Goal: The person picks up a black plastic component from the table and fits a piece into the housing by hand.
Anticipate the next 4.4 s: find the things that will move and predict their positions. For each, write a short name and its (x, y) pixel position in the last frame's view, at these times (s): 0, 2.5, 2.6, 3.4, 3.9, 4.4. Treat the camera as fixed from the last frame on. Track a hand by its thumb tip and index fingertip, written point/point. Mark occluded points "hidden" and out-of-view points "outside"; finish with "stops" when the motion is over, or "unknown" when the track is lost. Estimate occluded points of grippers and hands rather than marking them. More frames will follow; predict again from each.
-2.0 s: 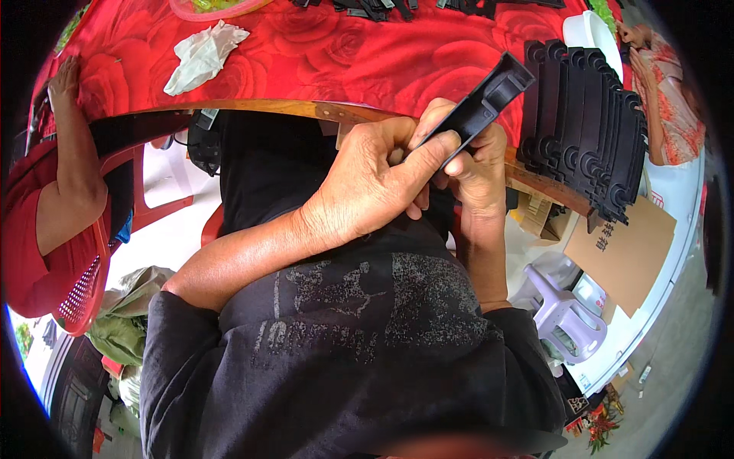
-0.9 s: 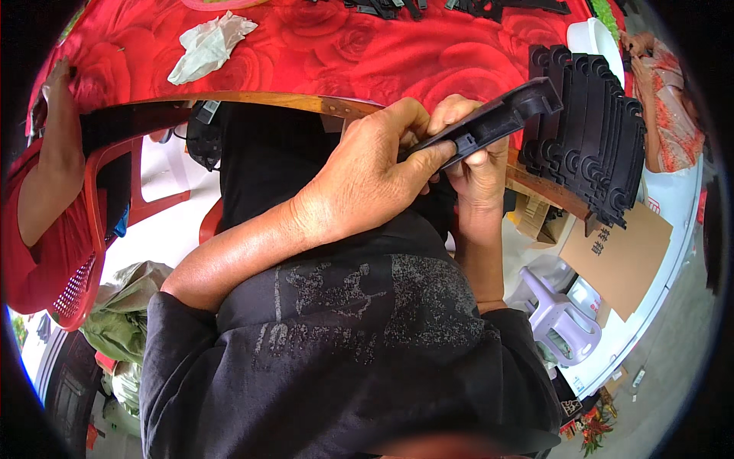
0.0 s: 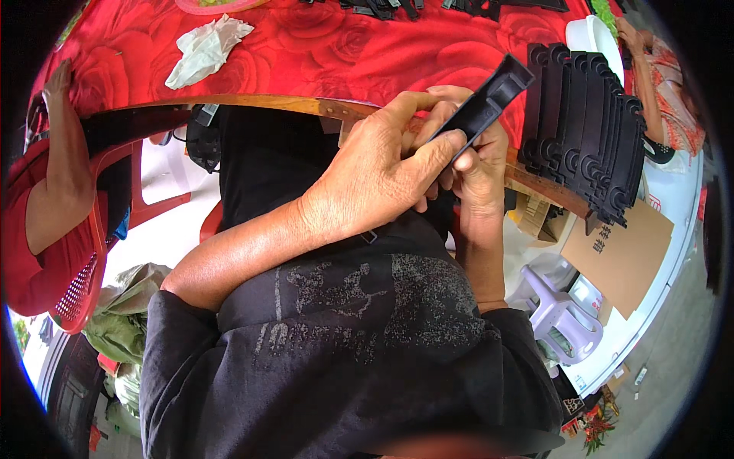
long black plastic housing: (462, 126) (464, 135) (460, 135) (448, 137) (463, 147) (452, 114)
left hand: (459, 142)/(439, 120) (444, 163)/(440, 119) (442, 160)/(441, 118) (450, 138)/(439, 106) (418, 141)/(458, 98) (414, 145)/(413, 113)
right hand: (465, 159)/(435, 93) (467, 157)/(435, 121) (464, 167)/(427, 124) (485, 126)/(425, 97) (450, 102)/(426, 76) (537, 117)/(493, 71)

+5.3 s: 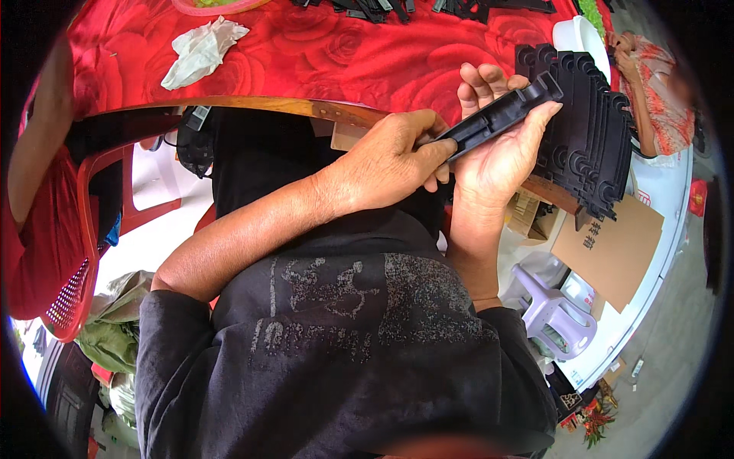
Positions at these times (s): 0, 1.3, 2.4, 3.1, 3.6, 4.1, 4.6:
long black plastic housing: (473, 131) (481, 145) (491, 150) (495, 148) (492, 145) (489, 147) (487, 149)
left hand: (453, 146)/(445, 158) (452, 164)/(458, 159) (452, 173)/(450, 165) (445, 214)/(477, 151) (442, 207)/(478, 140) (443, 205)/(491, 135) (445, 210)/(490, 138)
right hand: (564, 115)/(513, 78) (571, 122)/(510, 86) (581, 130)/(527, 93) (581, 127)/(530, 98) (570, 115)/(517, 93) (563, 111)/(506, 92) (564, 110)/(506, 91)

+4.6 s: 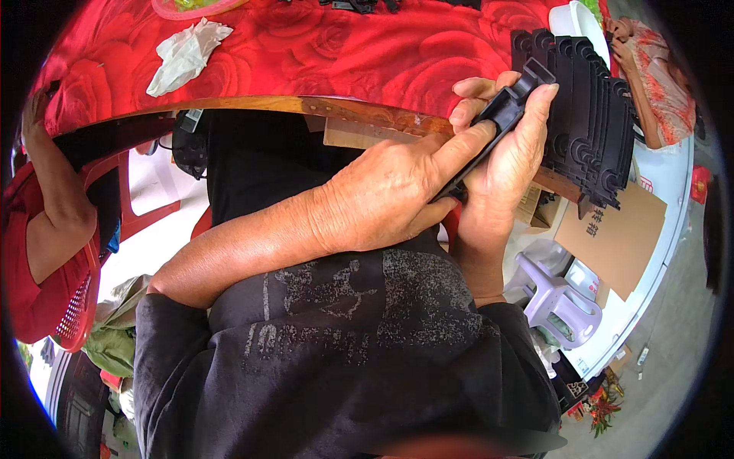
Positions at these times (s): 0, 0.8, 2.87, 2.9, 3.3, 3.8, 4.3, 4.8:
long black plastic housing: (485, 140) (487, 135) (470, 150) (470, 151) (492, 144) (481, 147) (468, 149) (462, 143)
left hand: (443, 204)/(488, 128) (446, 193)/(473, 137) (439, 178)/(472, 130) (439, 177)/(472, 130) (452, 167)/(466, 139) (457, 168)/(489, 116) (442, 159)/(456, 130) (441, 152)/(465, 117)
right hand: (565, 97)/(503, 78) (565, 99)/(505, 78) (521, 71)/(472, 79) (520, 71)/(471, 79) (546, 74)/(503, 73) (537, 71)/(494, 71) (524, 66)/(474, 67) (523, 67)/(467, 63)

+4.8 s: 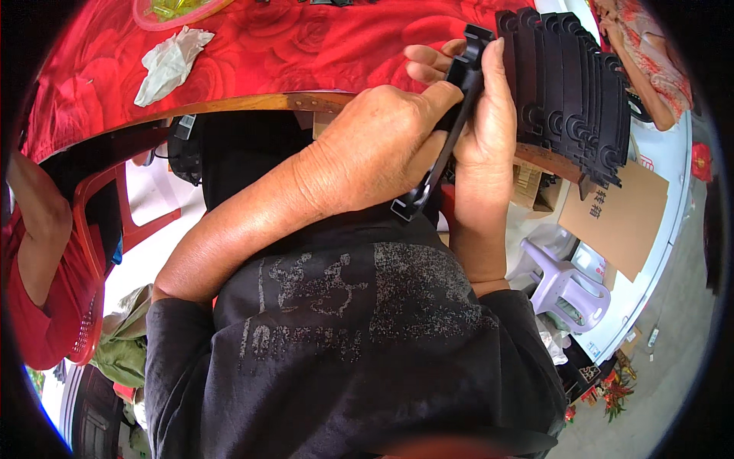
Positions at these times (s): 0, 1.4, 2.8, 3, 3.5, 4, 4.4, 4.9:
long black plastic housing: (451, 126) (445, 131) (445, 125) (442, 127) (410, 139) (397, 145) (408, 102) (436, 66)
left hand: (429, 137)/(451, 99) (430, 141)/(452, 106) (418, 82)/(420, 72) (411, 85)/(422, 75) (400, 73)/(404, 64) (382, 64)/(381, 61) (344, 37)/(349, 32) (355, 47)/(354, 43)
right hand: (506, 45)/(449, 46) (493, 44)/(429, 51) (503, 43)/(431, 37) (495, 42)/(419, 34) (444, 47)/(374, 57) (423, 46)/(346, 70) (481, 55)/(381, 43) (471, 75)/(443, 44)

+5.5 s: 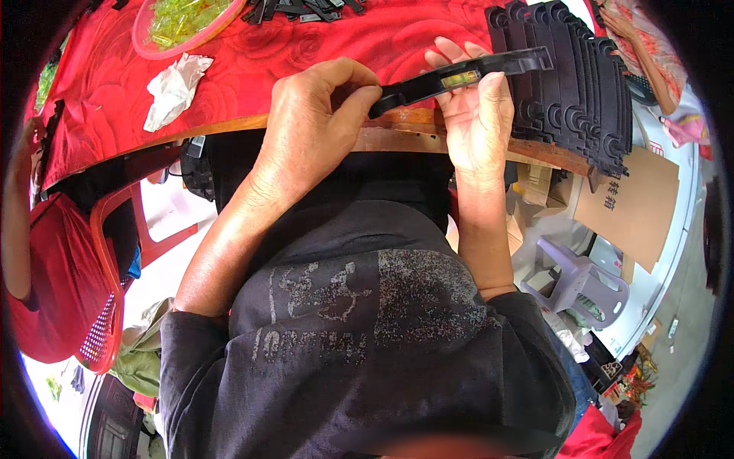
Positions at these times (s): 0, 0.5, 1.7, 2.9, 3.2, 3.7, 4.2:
long black plastic housing: (456, 78) (462, 81) (447, 88) (463, 84) (462, 76) (450, 50) (440, 85)
left hand: (369, 90)/(368, 85) (384, 105)/(385, 98) (415, 117)/(427, 98) (446, 121)/(456, 109) (446, 123)/(460, 93) (436, 110)/(457, 77) (440, 103)/(467, 25)
right hand: (501, 72)/(471, 45) (517, 78)/(473, 41) (483, 66)/(443, 44) (497, 78)/(455, 51) (489, 75)/(447, 53) (478, 76)/(435, 63) (470, 74)/(429, 55)

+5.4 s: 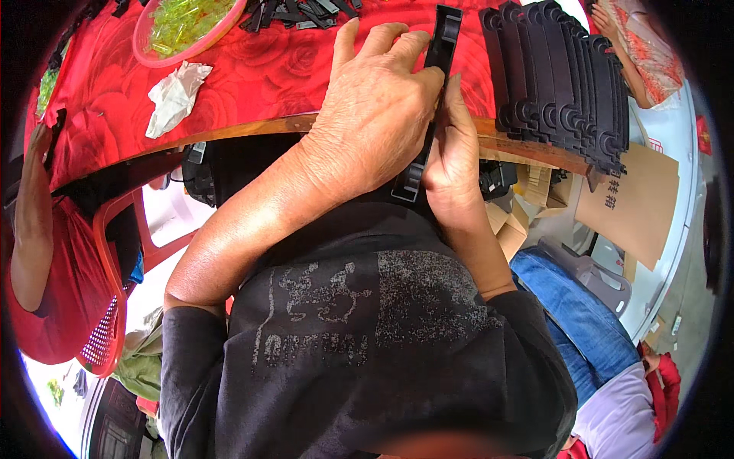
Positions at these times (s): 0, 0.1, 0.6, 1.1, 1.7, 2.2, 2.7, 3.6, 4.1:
long black plastic housing: (431, 106) (433, 106) (439, 104) (446, 96) (442, 98) (455, 99) (460, 101) (448, 104) (453, 94)
left hand: (425, 95)/(434, 74) (424, 90)/(436, 68) (424, 110)/(444, 87) (428, 138)/(442, 116) (427, 137)/(447, 122) (415, 125)/(428, 106) (425, 126)/(436, 110) (411, 116)/(432, 100) (420, 123)/(435, 107)
right hand: (460, 80)/(431, 64) (463, 79)/(432, 65) (477, 81)/(436, 60) (483, 81)/(443, 58) (480, 77)/(439, 55) (486, 80)/(456, 55) (501, 81)/(464, 51) (488, 81)/(445, 54) (490, 79)/(455, 55)

